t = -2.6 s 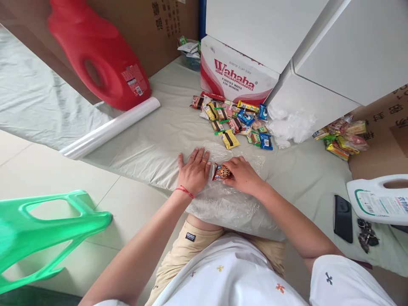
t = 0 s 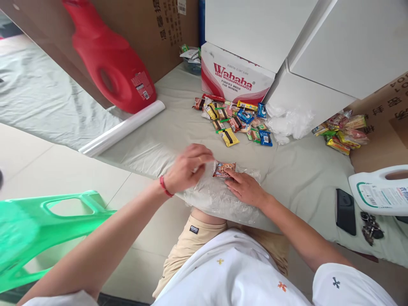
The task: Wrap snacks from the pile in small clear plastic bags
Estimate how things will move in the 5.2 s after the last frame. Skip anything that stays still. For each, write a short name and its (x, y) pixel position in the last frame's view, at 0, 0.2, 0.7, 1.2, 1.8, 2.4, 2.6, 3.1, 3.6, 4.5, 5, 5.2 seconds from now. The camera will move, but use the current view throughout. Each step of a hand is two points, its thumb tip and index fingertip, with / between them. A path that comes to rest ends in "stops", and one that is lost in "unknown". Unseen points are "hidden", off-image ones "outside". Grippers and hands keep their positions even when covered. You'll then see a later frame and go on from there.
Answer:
red-brown cookie packet: (224, 170) (228, 170) (227, 170) (226, 170) (222, 170) (223, 169) (227, 172) (225, 173) (229, 173) (232, 180) (223, 182) (226, 181)
clear plastic bag: (220, 187) (223, 189) (229, 185) (224, 176) (216, 172) (216, 168) (223, 170) (232, 176) (238, 179) (239, 179) (220, 182) (221, 181)
left hand: (204, 165)/(215, 164) (222, 174)/(234, 178) (216, 177)/(233, 176) (215, 176)/(229, 175) (211, 180)/(211, 167) (218, 179)/(225, 177) (225, 176)/(230, 171) (222, 176)/(228, 163) (228, 173)/(233, 167) (224, 182)/(226, 170) (203, 178)/(201, 179) (211, 174)/(203, 177)
right hand: (229, 186)/(225, 186) (234, 188)/(228, 188) (234, 205)/(229, 207) (229, 157)/(225, 159) (227, 159)/(224, 160) (226, 160)/(223, 163) (229, 158)/(227, 160) (252, 167)/(250, 167) (254, 176)/(251, 176) (268, 167)/(265, 166) (226, 182)/(219, 174) (224, 184)/(221, 170)

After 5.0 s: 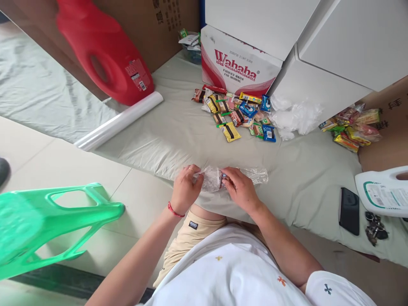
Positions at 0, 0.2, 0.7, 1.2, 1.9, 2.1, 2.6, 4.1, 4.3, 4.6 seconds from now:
red-brown cookie packet: (224, 178) (226, 178) (234, 175) (233, 176) (217, 173) (222, 171) (223, 179) (285, 185) (311, 167) (382, 119)
clear plastic bag: (220, 178) (221, 178) (239, 172) (239, 173) (213, 177) (219, 172) (223, 179) (285, 185) (311, 167) (382, 119)
left hand: (202, 174)/(201, 175) (210, 170)/(203, 173) (228, 174)/(235, 175) (229, 179)/(235, 171) (203, 181)/(208, 178) (210, 174)/(215, 173) (221, 191)/(225, 179) (233, 176)/(234, 175) (227, 175)/(229, 174) (220, 177)/(229, 171)
right hand: (226, 179)/(219, 170) (225, 181)/(222, 166) (251, 167)/(252, 155) (249, 164)/(249, 165) (217, 177)/(212, 175) (213, 190)/(207, 178) (237, 194)/(224, 183) (297, 177)/(296, 179) unknown

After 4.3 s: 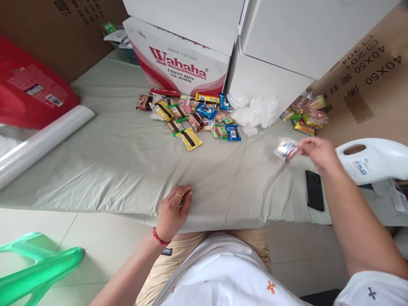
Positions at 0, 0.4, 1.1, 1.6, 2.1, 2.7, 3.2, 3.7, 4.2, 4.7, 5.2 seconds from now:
red-brown cookie packet: (276, 160) (325, 105) stops
clear plastic bag: (276, 160) (325, 105) stops
clear plastic bag: hidden hidden (240, 114) (213, 175) (208, 190) (212, 191) (220, 191) (219, 188) (226, 188) (226, 191) (229, 198)
left hand: (190, 192)/(194, 188) (183, 195)/(193, 186) (185, 198)/(195, 199) (213, 186)/(215, 188) (210, 191)/(213, 199) (212, 192)/(210, 199) (193, 190)/(188, 195) (225, 188)/(219, 194) (224, 205)/(222, 211) (200, 194)/(197, 195) (219, 187)/(218, 193)

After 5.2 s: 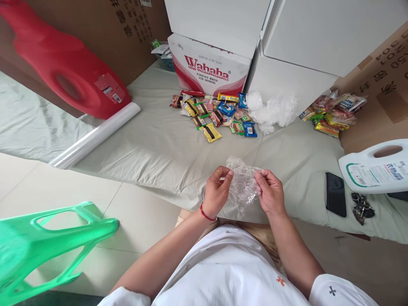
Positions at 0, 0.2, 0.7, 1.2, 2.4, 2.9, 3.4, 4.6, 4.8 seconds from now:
clear plastic bag: (242, 183) (242, 180) (239, 178) (223, 171) (225, 169) (224, 161) (226, 174) (222, 171) (226, 174)
left hand: (234, 171)/(232, 177) (219, 164)/(218, 171) (203, 159)/(200, 163) (200, 160)/(195, 166) (211, 167)/(215, 167) (208, 191)/(217, 174) (210, 195)/(221, 183) (195, 171)/(202, 175) (212, 164)/(221, 168)
right hand: (256, 174)/(256, 177) (261, 171)/(261, 175) (278, 161)/(281, 162) (239, 172)/(234, 172) (238, 143)/(241, 147) (251, 124)/(254, 130) (218, 170)/(227, 171) (233, 175)/(226, 168) (230, 171)/(226, 171)

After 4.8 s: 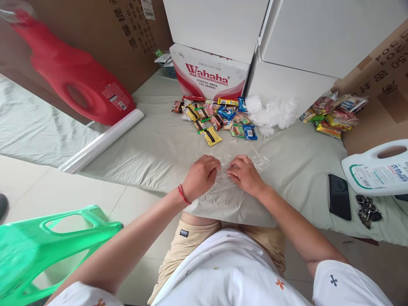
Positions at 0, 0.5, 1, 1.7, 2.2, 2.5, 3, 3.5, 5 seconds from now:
clear plastic bag: (226, 177) (243, 182) (239, 180) (239, 180) (239, 180) (239, 180) (239, 180) (239, 180) (234, 187)
blue snack packet with barcode: (250, 133) (250, 133) (250, 133) (245, 119) (233, 113) (226, 110) (233, 176) (228, 177) (231, 174)
blue snack packet: (226, 112) (226, 112) (226, 112) (226, 112) (224, 111) (224, 109) (231, 180) (226, 180) hidden
left hand: (212, 167)/(221, 171) (229, 175)/(224, 162) (219, 180)/(214, 159) (216, 184)/(212, 162) (215, 184)/(211, 162) (216, 185)/(211, 162) (216, 185)/(211, 161) (216, 185)/(210, 161) (209, 178)/(211, 169)
right hand: (231, 173)/(226, 174) (231, 235)/(233, 240) (260, 183)/(257, 172) (245, 124)/(250, 124) (226, 119)/(229, 109) (227, 120)/(227, 109) (242, 178)/(230, 172) (235, 182)/(224, 171) (242, 163)/(237, 162)

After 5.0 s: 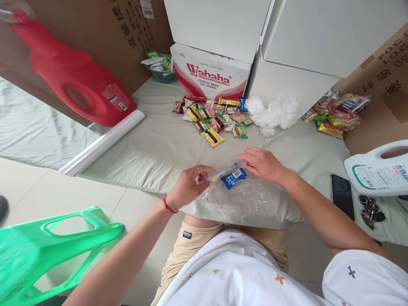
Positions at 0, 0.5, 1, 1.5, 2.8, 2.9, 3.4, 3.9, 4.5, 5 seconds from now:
clear plastic bag: (236, 189) (240, 191) (250, 189) (247, 190) (220, 183) (229, 182) (239, 180) (245, 177) (243, 176) (248, 173)
left hand: (211, 180)/(213, 170) (217, 205)/(216, 207) (241, 178)/(241, 157) (228, 196)/(237, 196) (199, 183)/(197, 177) (216, 187)/(221, 178) (226, 181)/(231, 172) stops
right hand: (244, 165)/(239, 163) (261, 177)/(255, 177) (255, 208)/(256, 188) (259, 196)/(255, 196) (231, 169)/(237, 173) (230, 170)/(237, 173) (243, 171)/(246, 171) (252, 171)/(252, 168) (252, 175)/(249, 171) (266, 162)/(266, 157)

